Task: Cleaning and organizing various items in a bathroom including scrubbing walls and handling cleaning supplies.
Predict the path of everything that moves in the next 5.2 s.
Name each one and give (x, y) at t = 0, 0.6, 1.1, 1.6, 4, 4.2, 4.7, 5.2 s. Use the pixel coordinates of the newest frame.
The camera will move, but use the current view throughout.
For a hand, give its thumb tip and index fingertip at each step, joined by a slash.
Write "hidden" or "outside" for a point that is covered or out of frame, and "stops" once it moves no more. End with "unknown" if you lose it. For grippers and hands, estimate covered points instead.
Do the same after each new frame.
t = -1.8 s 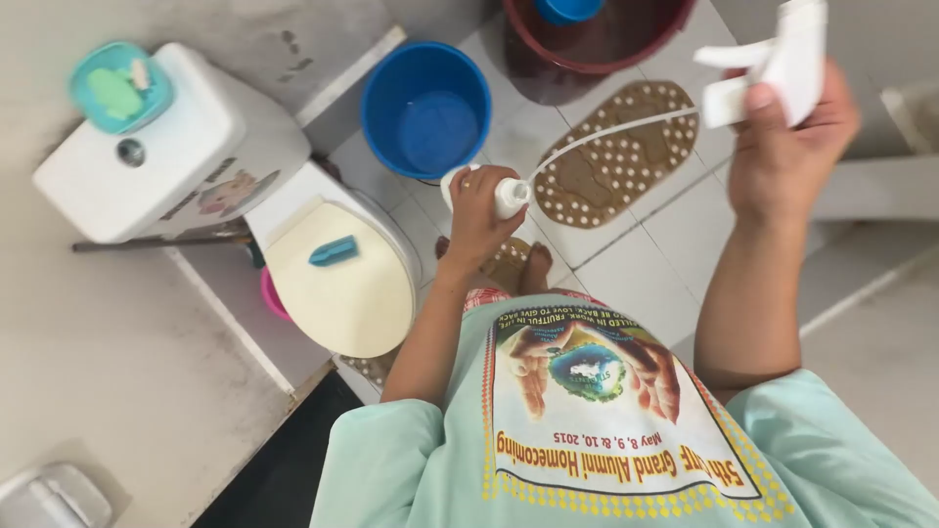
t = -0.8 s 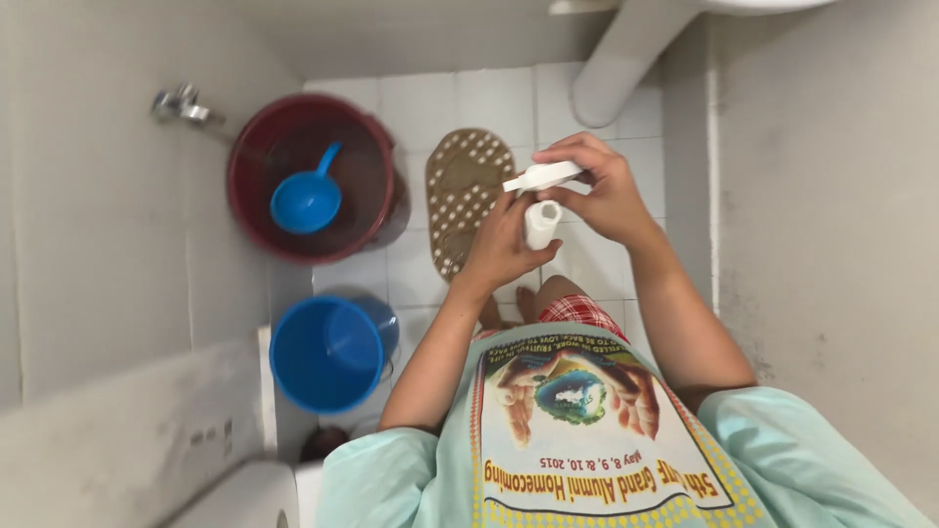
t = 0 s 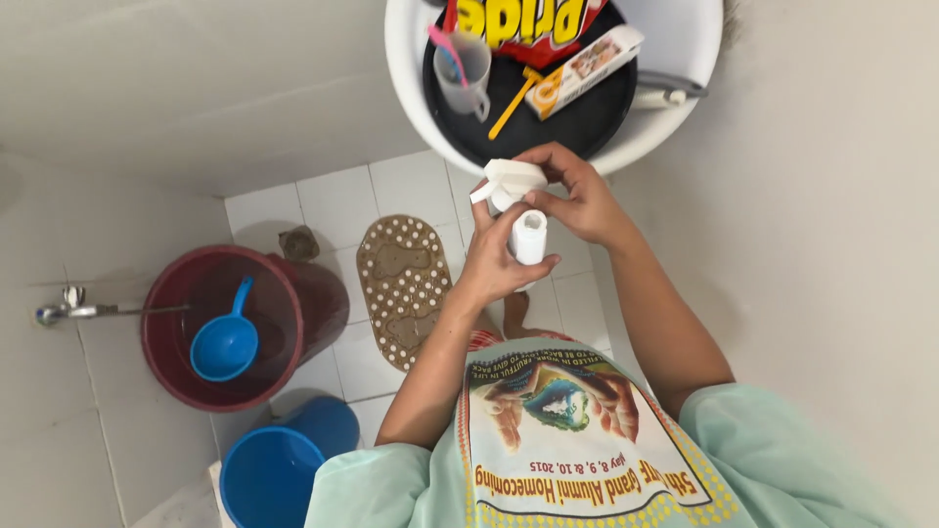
white spray bottle body: (528, 241) (623, 133) (684, 8) outside outside (571, 56) (470, 182) (483, 154)
white trigger spray head with tube: (509, 180) (602, 46) outside outside outside outside (400, 115) (408, 82)
small red and white sachet: hidden hidden outside hidden outside outside (514, 116) (534, 105)
left hand: (553, 265)/(534, 204) (664, 145)/(642, 98) (732, 12)/outside outside outside (616, 22)/outside (498, 159)/(471, 148) (500, 121)/(474, 112)
right hand: (527, 199)/(521, 167) (696, 68)/(692, 55) outside outside outside outside (528, 84)/(555, 64) (537, 142)/(514, 73)

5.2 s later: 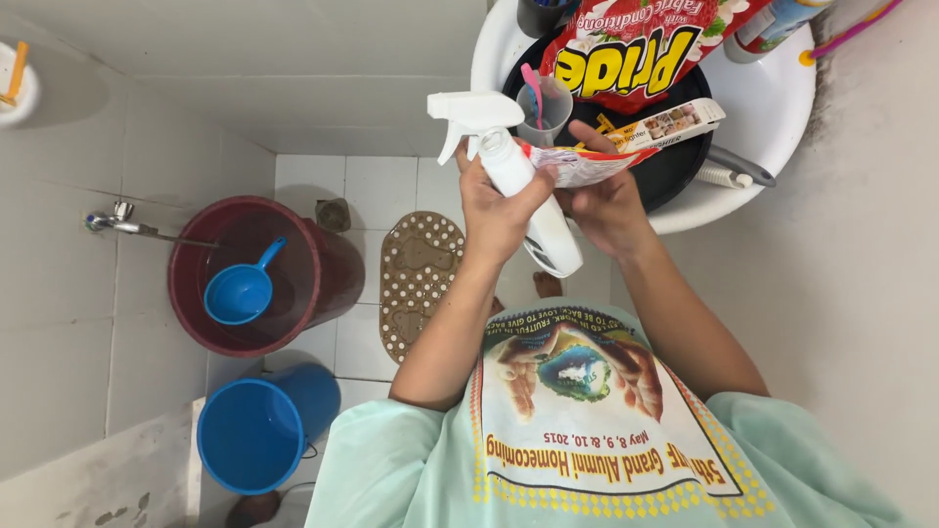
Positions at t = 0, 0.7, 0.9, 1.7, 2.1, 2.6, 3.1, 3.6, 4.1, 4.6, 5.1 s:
white spray bottle body: (525, 198) (470, 194) (475, 188) (427, 234) (376, 276) (353, 288) (353, 281) (357, 279) stops
white trigger spray head with tube: (474, 114) (440, 153) (444, 145) (381, 203) (321, 254) (297, 269) (294, 263) (299, 262) stops
small red and white sachet: (587, 163) (557, 119) (566, 106) (466, 147) (376, 202) (345, 218) (333, 220) (329, 222) (323, 221) stops
left hand: (549, 173)/(527, 157) (505, 194)/(483, 161) (516, 189)/(490, 153) (462, 227)/(423, 199) (409, 264)/(361, 244) (386, 275)/(339, 261) (384, 264)/(338, 250) (389, 263)/(340, 247) stops
right hand: (580, 201)/(576, 128) (595, 97)/(592, 83) (605, 85)/(598, 70) (493, 130)/(499, 93) (402, 177)/(404, 135) (365, 187)/(373, 156) (354, 193)/(354, 155) (349, 195)/(348, 159) (341, 195)/(339, 158) (337, 193)/(333, 155) (339, 200)/(329, 162)

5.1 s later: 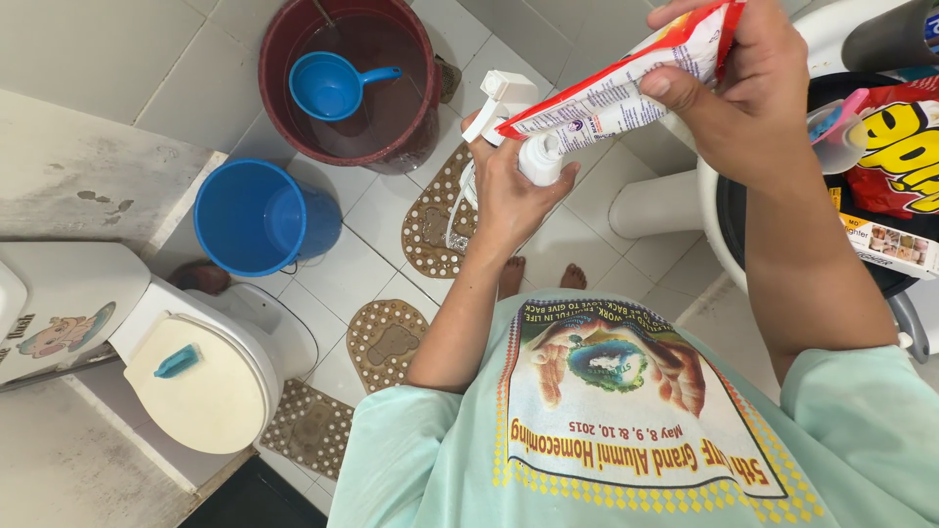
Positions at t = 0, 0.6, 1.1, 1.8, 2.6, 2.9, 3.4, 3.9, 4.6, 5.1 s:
white spray bottle body: (537, 161) (537, 161) (534, 161) (558, 158) (656, 196) (640, 186) (631, 191) (460, 216) (307, 218) (332, 215)
white trigger spray head with tube: (502, 103) (501, 104) (498, 100) (532, 93) (674, 129) (644, 121) (621, 133) (424, 178) (276, 215) (310, 216)
small red and white sachet: (624, 87) (620, 86) (640, 84) (644, 144) (770, 233) (853, 222) (846, 177) (774, 149) hidden hidden
blue plastic water dipper: (326, 87) (326, 87) (326, 87) (326, 87) (326, 87) (326, 87) (326, 87) (326, 87) (326, 87) (349, 96)
left hand: (575, 173)/(551, 121) (576, 174)/(548, 121) (578, 176)/(549, 143) (605, 177)/(584, 139) (676, 219)/(680, 194) (667, 201)/(661, 184) (667, 196)/(649, 186) (492, 204)/(466, 199) (319, 202)/(309, 202) (336, 200)/(333, 207)
right hand: (647, 83)/(672, 35) (641, 79)/(666, 29) (691, 60)/(661, 39) (642, 161)/(637, 134) (754, 243)/(760, 242) (823, 239)/(838, 233) (802, 219)/(856, 210) (519, 220)/(517, 200) (381, 133)/(383, 129) (395, 101)/(387, 79)

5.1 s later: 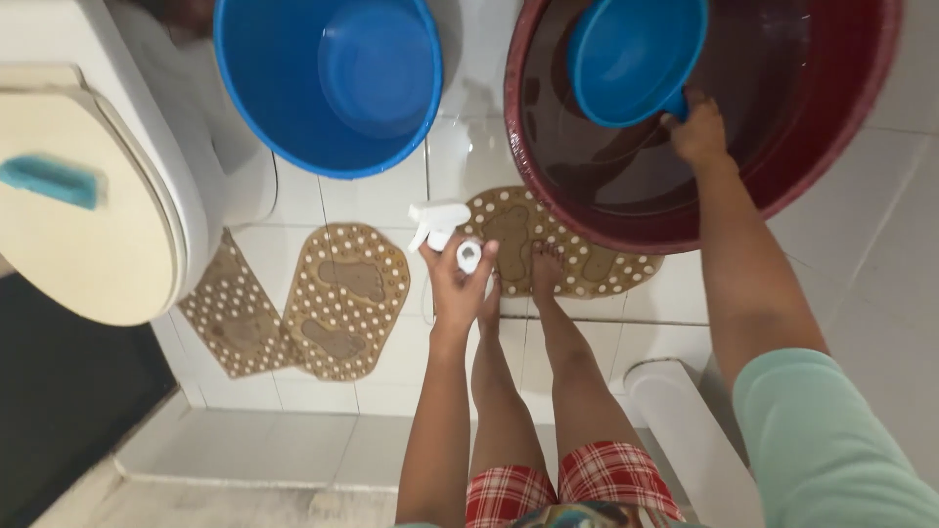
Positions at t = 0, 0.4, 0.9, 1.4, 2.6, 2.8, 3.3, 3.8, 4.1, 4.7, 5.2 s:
white spray bottle body: (468, 258) (477, 230) (500, 227) (507, 231) (505, 229) (506, 228) (507, 228) (504, 229) (479, 244) (490, 260) (481, 251)
white trigger spray head with tube: (439, 221) (449, 196) (481, 198) (494, 197) (485, 203) (483, 204) (480, 205) (479, 196) (446, 213) (397, 285) (385, 305)
blue plastic water dipper: (637, 56) (616, 112) (609, 188) (584, 210) (558, 224) (552, 228) (543, 236) (583, 201) (640, 159) (591, 206) (591, 206)
left hand: (494, 248)/(478, 243) (506, 217)/(492, 213) (519, 224)/(514, 209) (533, 228)/(522, 206) (527, 232)/(518, 211) (529, 237)/(520, 209) (531, 230)/(520, 209) (520, 228)/(514, 216) (507, 229)/(494, 230) (502, 323)/(436, 264) (475, 334)/(419, 282)
right hand: (662, 119)/(690, 81) (642, 190)/(656, 171) (640, 276)/(647, 266) (627, 290)/(638, 275) (614, 294)/(625, 274) (611, 294)/(622, 277) (601, 291)/(611, 279) (600, 276)/(607, 266) (628, 221)/(646, 216) (491, 275)/(497, 247) (480, 264)/(482, 234)

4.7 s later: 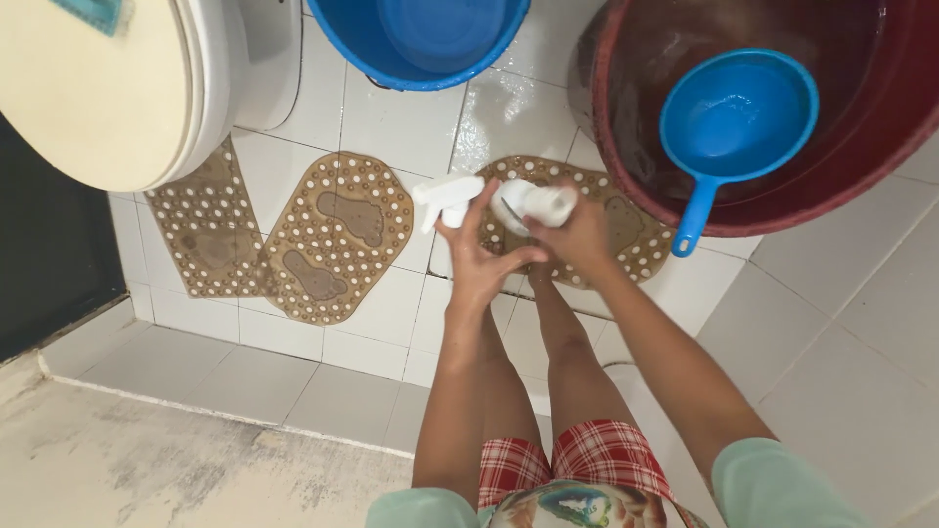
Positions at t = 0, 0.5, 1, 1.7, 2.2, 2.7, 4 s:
white spray bottle body: (534, 205) (528, 193) (525, 187) (568, 200) (565, 179) (564, 172) (540, 177)
white trigger spray head with tube: (448, 198) (421, 221) (443, 211) (534, 158) (533, 132) (544, 123) (528, 123)
blue plastic water dipper: (738, 116) (738, 116) (738, 116) (785, 107) (734, 92) (754, 145) (686, 137)
left hand: (549, 262)/(495, 185) (515, 270)/(461, 207) (533, 266)/(463, 185) (592, 205)/(574, 179) (583, 186)/(571, 161) (593, 175)/(582, 150) (551, 183)/(550, 161)
right hand: (531, 222)/(544, 193) (523, 207)/(534, 176) (518, 201)/(532, 169) (728, 168)/(770, 175) (692, 170)/(708, 172) (684, 262)/(691, 253) (660, 251)/(674, 241)

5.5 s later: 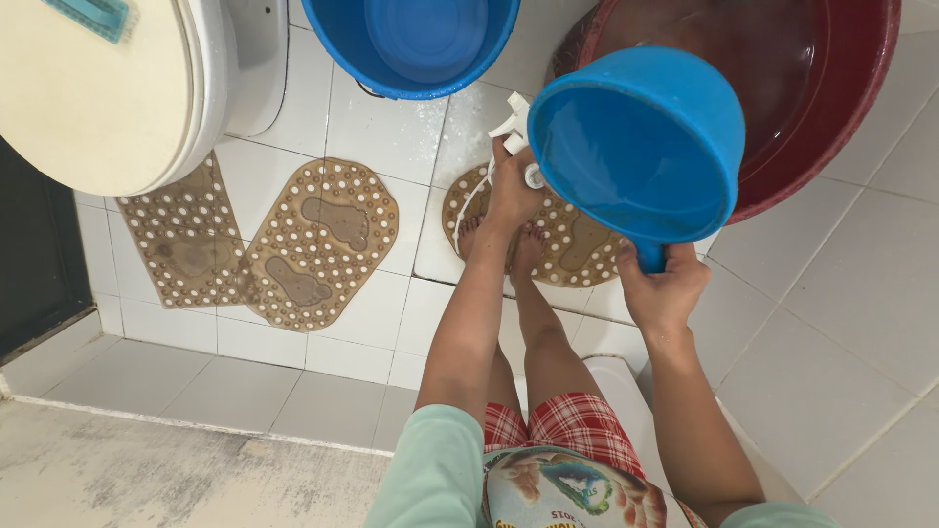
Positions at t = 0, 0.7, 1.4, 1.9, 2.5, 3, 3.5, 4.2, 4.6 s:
white spray bottle body: (533, 176) (529, 177) (517, 188) (517, 191) (544, 178) (536, 146) (537, 156) stops
white trigger spray head with tube: (515, 123) (507, 127) (499, 134) (506, 139) (530, 129) (514, 92) (520, 106) (513, 108) (510, 115)
blue plastic water dipper: (637, 145) (619, 152) (727, 125) (676, 144) (680, 80) (640, 98) (639, 107) (635, 107) (622, 119)
left hand: (551, 178)/(553, 150) (545, 185)/(549, 154) (523, 195)/(530, 182) (522, 197)/(529, 188) (550, 182)/(557, 171) (552, 145)/(555, 116) (558, 162)/(556, 128) (545, 164)/(554, 132) (558, 167)/(558, 141)
right hand: (627, 242)/(643, 231) (620, 242)/(632, 235) (671, 196)/(699, 181) (612, 215)/(620, 220) (585, 164)/(597, 167) (605, 195)/(617, 193) (611, 203)/(624, 197) (609, 200)/(621, 192) (608, 206)/(619, 204)

